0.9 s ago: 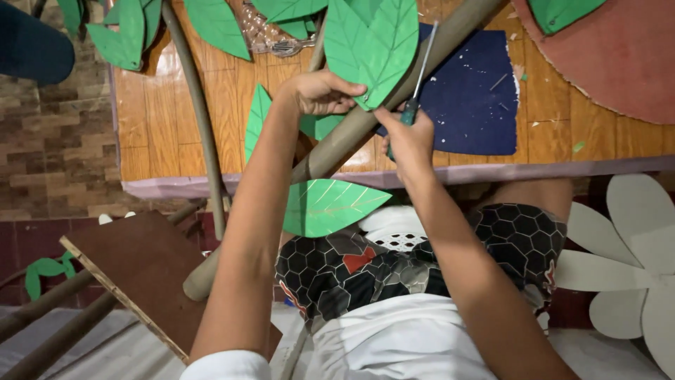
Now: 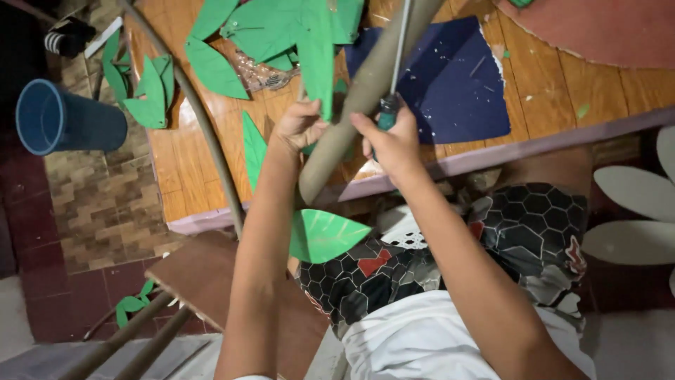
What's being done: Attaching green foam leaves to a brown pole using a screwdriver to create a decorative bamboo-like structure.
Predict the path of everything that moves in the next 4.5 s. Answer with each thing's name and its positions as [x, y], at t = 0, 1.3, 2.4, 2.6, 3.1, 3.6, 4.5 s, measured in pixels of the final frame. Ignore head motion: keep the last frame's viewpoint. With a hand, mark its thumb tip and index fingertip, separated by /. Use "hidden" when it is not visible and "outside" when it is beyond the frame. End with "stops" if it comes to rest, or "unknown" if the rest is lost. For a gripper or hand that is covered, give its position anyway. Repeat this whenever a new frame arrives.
bunch of green foam leaves: [317, 51] [302, 73] [299, 74] [285, 74] [286, 80] [277, 86] [293, 73]
green-handled screwdriver: [391, 97] [374, 101] [378, 101] [388, 103] [385, 103] [383, 102] [369, 105]
thick brown pole with wooden base: [364, 93] [346, 99] [344, 101] [350, 105] [346, 104] [342, 107] [335, 105]
left hand: [325, 98]/[335, 89] [304, 121]/[313, 117] [301, 120]/[310, 117] [297, 119]/[304, 118] [299, 128]/[306, 125] [289, 123]/[296, 123] [304, 109]/[321, 91]
right hand: [351, 113]/[372, 112] [327, 123]/[355, 102] [332, 126]/[357, 108] [343, 124]/[364, 107] [339, 125]/[357, 105] [335, 126]/[348, 111] [318, 135]/[341, 95]

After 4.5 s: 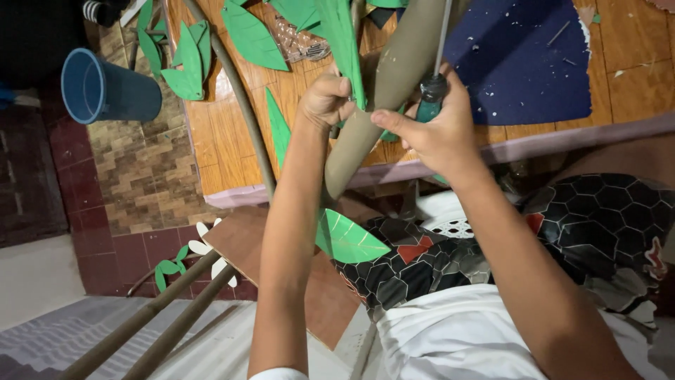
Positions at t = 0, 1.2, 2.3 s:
left hand: [353, 85]/[372, 66] [354, 86]/[371, 71] [346, 91]/[344, 91]

